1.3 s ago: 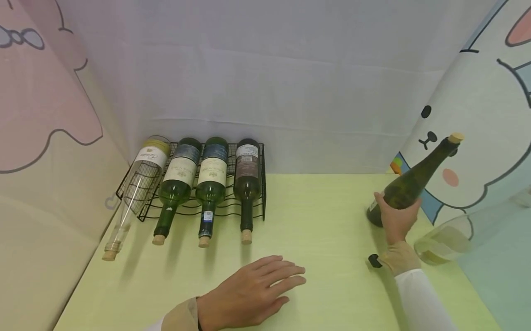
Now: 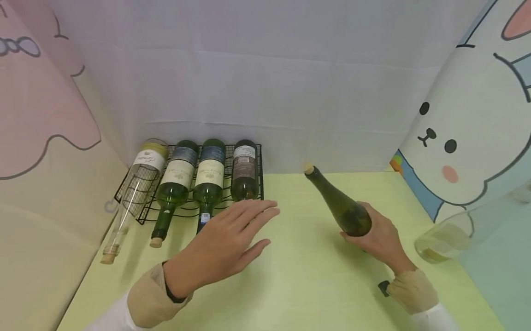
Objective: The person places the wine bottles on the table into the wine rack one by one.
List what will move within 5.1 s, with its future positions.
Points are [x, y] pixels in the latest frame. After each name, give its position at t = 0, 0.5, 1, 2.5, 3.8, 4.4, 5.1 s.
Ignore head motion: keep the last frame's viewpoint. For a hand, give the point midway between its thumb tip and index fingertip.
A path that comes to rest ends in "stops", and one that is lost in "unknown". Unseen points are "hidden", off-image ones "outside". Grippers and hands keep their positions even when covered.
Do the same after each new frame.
dark green tapered wine bottle: [343, 208] [334, 229] [338, 245] [302, 261] [235, 262] [215, 261] [211, 251]
left hand: [273, 229] [287, 232] [296, 264] [264, 283] [198, 289] [173, 294] [180, 297]
right hand: [347, 219] [351, 230] [350, 240] [327, 226] [261, 190] stops

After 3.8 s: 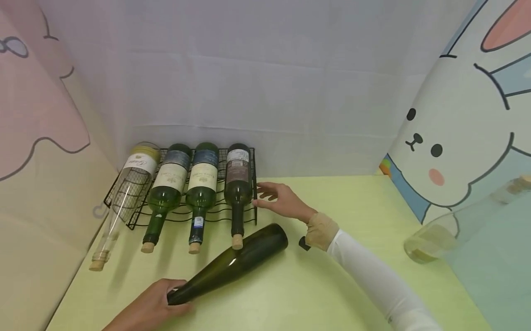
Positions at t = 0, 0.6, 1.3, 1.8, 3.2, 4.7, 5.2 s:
dark green tapered wine bottle: [229, 266] [208, 266] [204, 256] [216, 243] [240, 227] [243, 219] [244, 220]
left hand: [190, 295] [165, 300] [172, 303] [193, 289] [247, 261] [244, 248] [242, 245]

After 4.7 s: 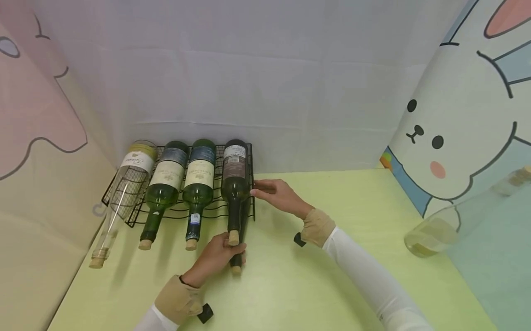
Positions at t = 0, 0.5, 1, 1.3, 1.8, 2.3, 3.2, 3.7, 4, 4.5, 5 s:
clear glass wine bottle: [460, 220] [460, 220] [460, 220] [460, 220] [460, 220] [460, 220] [460, 220] [460, 220] [460, 220] [454, 220] [442, 209]
left hand: [242, 244] [241, 242] [242, 241] [244, 240] [243, 239] [244, 237] [224, 243] [234, 300] [258, 310] [280, 304] [277, 297]
right hand: [253, 186] [252, 186] [252, 187] [252, 187] [252, 187] [252, 187] [283, 203] [406, 235] [450, 240] [441, 225] [413, 217]

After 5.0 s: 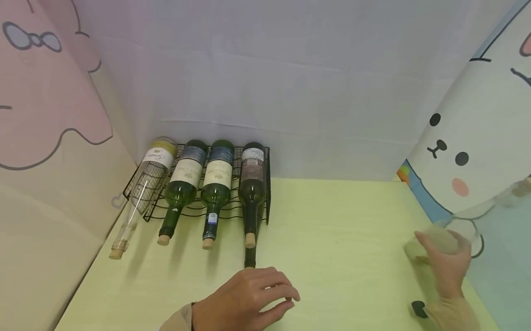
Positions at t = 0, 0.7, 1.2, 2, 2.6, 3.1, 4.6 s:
clear glass wine bottle: [465, 227] [382, 228] [349, 234] [340, 254] [336, 261] [318, 261] [246, 260]
left hand: [294, 305] [296, 304] [300, 305] [295, 269] [293, 283] [277, 283] [209, 290]
right hand: [432, 233] [364, 238] [347, 245] [354, 249] [347, 257] [342, 252] [293, 195]

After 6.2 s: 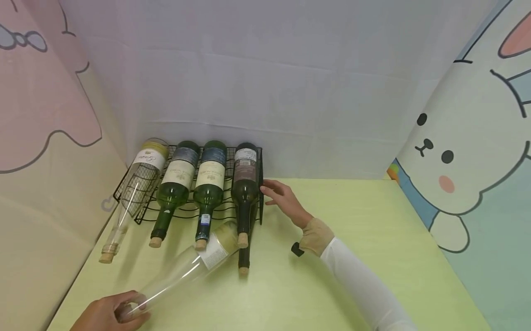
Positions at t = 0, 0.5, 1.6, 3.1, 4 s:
clear glass wine bottle: [187, 268] [183, 253] [203, 233] [217, 215] [216, 216]
left hand: [148, 311] [151, 300] [189, 266] [218, 239] [216, 243]

